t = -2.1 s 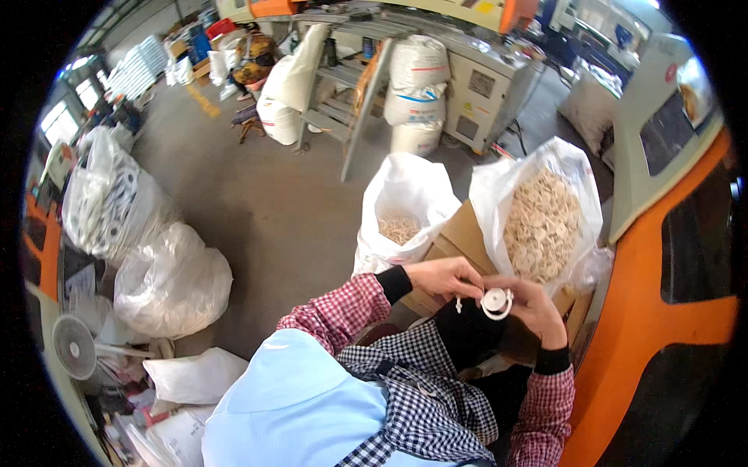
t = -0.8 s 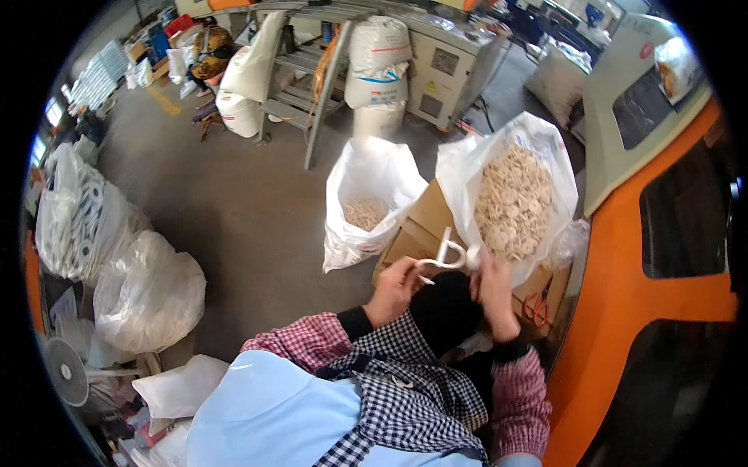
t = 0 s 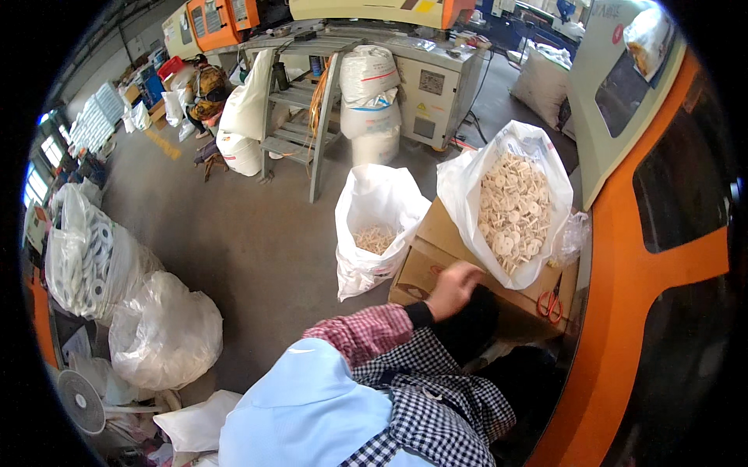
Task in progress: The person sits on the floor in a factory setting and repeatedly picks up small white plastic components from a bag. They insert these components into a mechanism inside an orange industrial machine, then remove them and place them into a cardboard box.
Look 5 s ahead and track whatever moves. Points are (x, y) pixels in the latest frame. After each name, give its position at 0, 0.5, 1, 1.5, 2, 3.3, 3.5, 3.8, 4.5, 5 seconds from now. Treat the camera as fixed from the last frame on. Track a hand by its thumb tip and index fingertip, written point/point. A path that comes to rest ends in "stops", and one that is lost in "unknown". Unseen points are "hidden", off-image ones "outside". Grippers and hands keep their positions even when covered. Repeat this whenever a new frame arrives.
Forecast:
orange sliding machine door: (649, 274) (649, 274) (649, 274) (699, 375) (691, 303) (718, 243) stops
bunch of small metal pins: hidden hidden hidden hidden hidden (578, 450) (580, 450) (577, 446) (582, 435) (583, 413)
left hand: (475, 276)/(476, 271) (550, 361)/(553, 357) (579, 414)/(584, 406) (607, 445)/(629, 428) (646, 351)/(649, 344) (591, 439)/(585, 448) (590, 440)/(586, 448) (588, 439)/(586, 445) (591, 435)/(591, 435) (590, 410)/(588, 412)

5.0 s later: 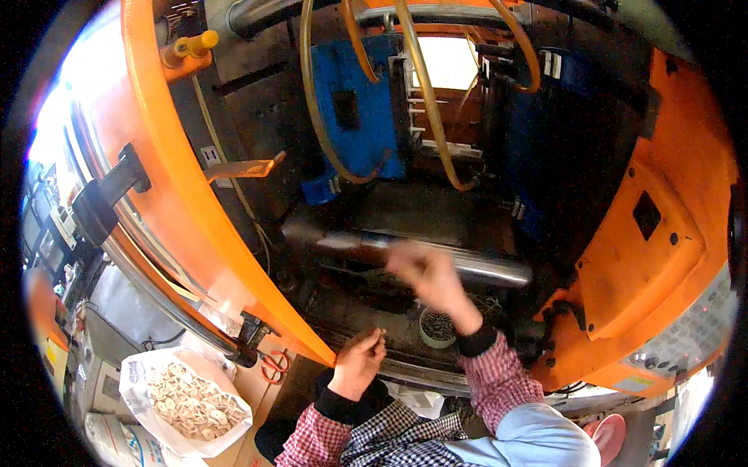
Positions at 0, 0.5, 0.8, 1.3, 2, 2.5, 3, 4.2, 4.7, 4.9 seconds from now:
bunch of small metal pins: (376, 340) (367, 391) hidden hidden hidden hidden hidden hidden hidden hidden
white curved plastic runner: (414, 114) (394, 97) (393, 99) (395, 129) outside outside outside (240, 466) (229, 452) (188, 418)
left hand: (374, 331)/(377, 330) (372, 377)/(371, 396) (356, 388)/(358, 413) (358, 407)/(362, 416) (319, 450)/(314, 448) (317, 453)/(308, 452) (307, 452)/(303, 450) (271, 456)/(280, 457) (244, 445)/(253, 448) (196, 415)/(202, 419)
right hand: (396, 263)/(392, 252) (416, 99)/(421, 102) (421, 98)/(417, 103) (435, 133)/(429, 134) (305, 405)/(287, 385) (296, 420)/(281, 415) (299, 432)/(291, 427) (299, 455)/(280, 437) (286, 445)/(272, 424) (294, 449)/(275, 424)

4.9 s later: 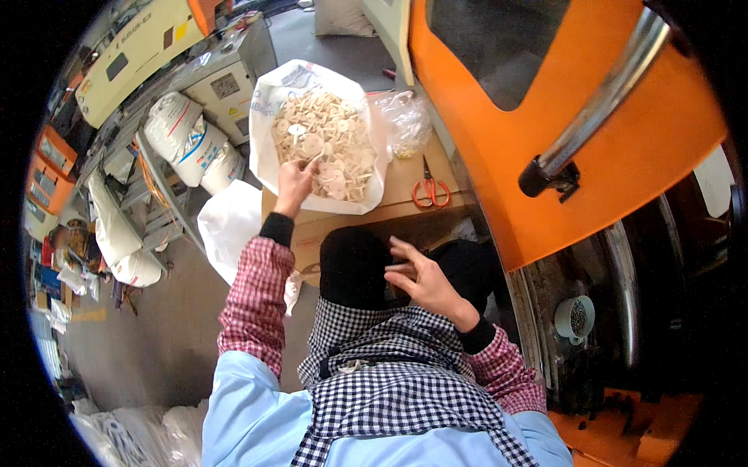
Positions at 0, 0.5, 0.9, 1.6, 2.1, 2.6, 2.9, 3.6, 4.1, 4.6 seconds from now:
bunch of small metal pins: hidden (432, 266) (526, 298) (548, 290) (546, 294) (545, 292) (561, 276) (566, 251) (545, 278) (543, 282)
left hand: (316, 162)/(314, 170) (434, 235)/(450, 251) (534, 266)/(547, 285) (557, 287)/(563, 285) (561, 283)/(560, 295) (555, 279)/(557, 289) (571, 256)/(573, 265) (577, 227)/(581, 248) (559, 258)/(559, 277) (556, 262)/(555, 282)
right hand: (390, 275)/(395, 239) (504, 291)/(508, 280) (533, 314)/(539, 307) (660, 192)/(662, 193) (666, 170)/(676, 174) (655, 159)/(665, 163) (664, 170)/(669, 170) (615, 218)/(614, 214) (680, 164)/(684, 165) (678, 159)/(688, 162)

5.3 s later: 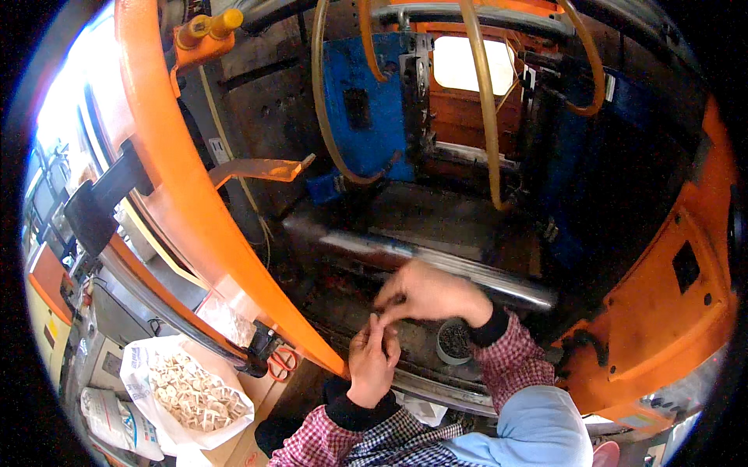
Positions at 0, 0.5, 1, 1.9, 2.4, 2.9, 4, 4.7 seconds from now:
orange sliding machine door: (169, 210) (169, 210) (169, 210) (169, 210) (169, 210) (169, 210) (153, 211) (179, 205)
bunch of small metal pins: (385, 335) (379, 338) (401, 368) (403, 369) (390, 365) (389, 344) hidden hidden
left hand: (371, 318)/(388, 333) (366, 315)/(386, 321) (402, 355)/(411, 348) (402, 359)/(409, 350) (387, 345)/(396, 351) (378, 329)/(398, 343) (236, 344)/(217, 335) (250, 343)/(232, 332)
right hand: (381, 309)/(381, 297) (392, 263)/(388, 260) (430, 91)/(435, 92) (428, 98)/(433, 91) (418, 119)/(416, 112) (397, 349)/(393, 339) (427, 72)/(430, 73) (419, 85)/(416, 79)

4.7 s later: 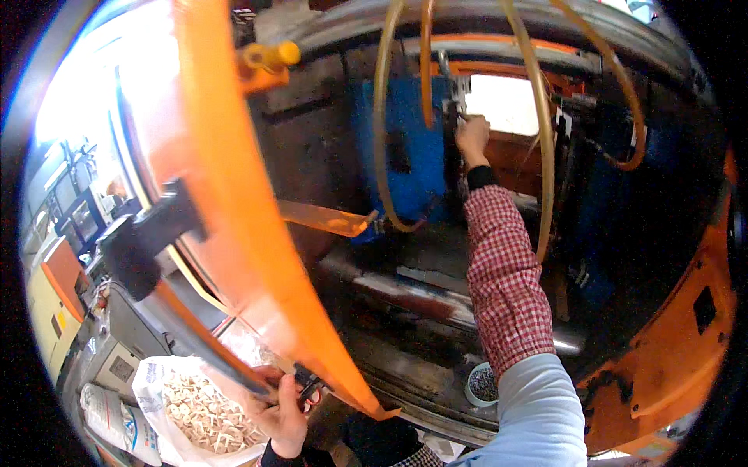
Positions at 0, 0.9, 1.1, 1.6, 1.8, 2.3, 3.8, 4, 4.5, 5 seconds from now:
orange sliding machine door: (216, 228) (384, 306) (324, 424) (310, 449) (203, 377) stops
white curved plastic runner: hidden hidden hidden hidden hidden hidden (205, 449) (209, 466) outside outside
left hand: (285, 377)/(267, 364) outside/(493, 457) outside/(610, 456) outside/(644, 452) outside (234, 417)/(235, 419) (209, 461)/(208, 459) outside/(213, 463) outside outside
right hand: (462, 125)/(459, 118) outside outside outside outside outside (223, 417)/(214, 400) (193, 441)/(173, 439) (223, 462)/(214, 457) (212, 458)/(203, 456)

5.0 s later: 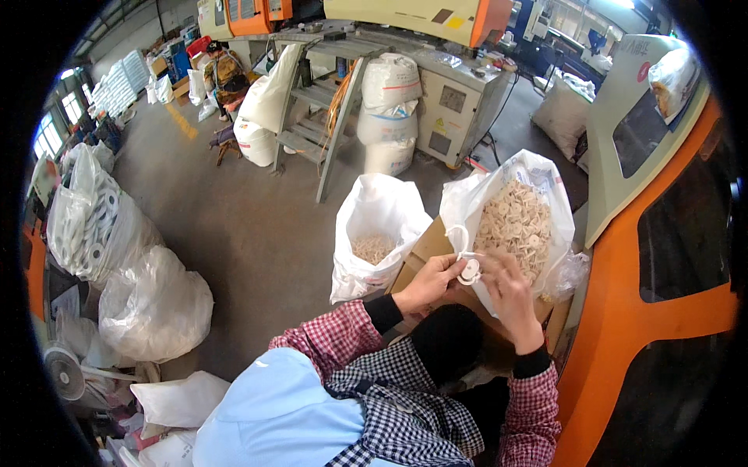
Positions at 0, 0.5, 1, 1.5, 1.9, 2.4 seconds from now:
white curved plastic runner: (463, 253) (458, 275) (435, 283) hidden hidden hidden
white plastic disc: (470, 271) (469, 313) (466, 306) hidden hidden hidden
left hand: (467, 258)/(471, 270) (460, 285)/(459, 288) (427, 287)/(431, 276) (397, 256)/(392, 249) (407, 319)/(410, 316) (421, 327)/(423, 323)
right hand: (492, 271)/(491, 259) (479, 308)/(470, 302) (477, 298)/(464, 310) (542, 257)/(538, 255) (564, 309)/(572, 312) (542, 286)/(556, 288)

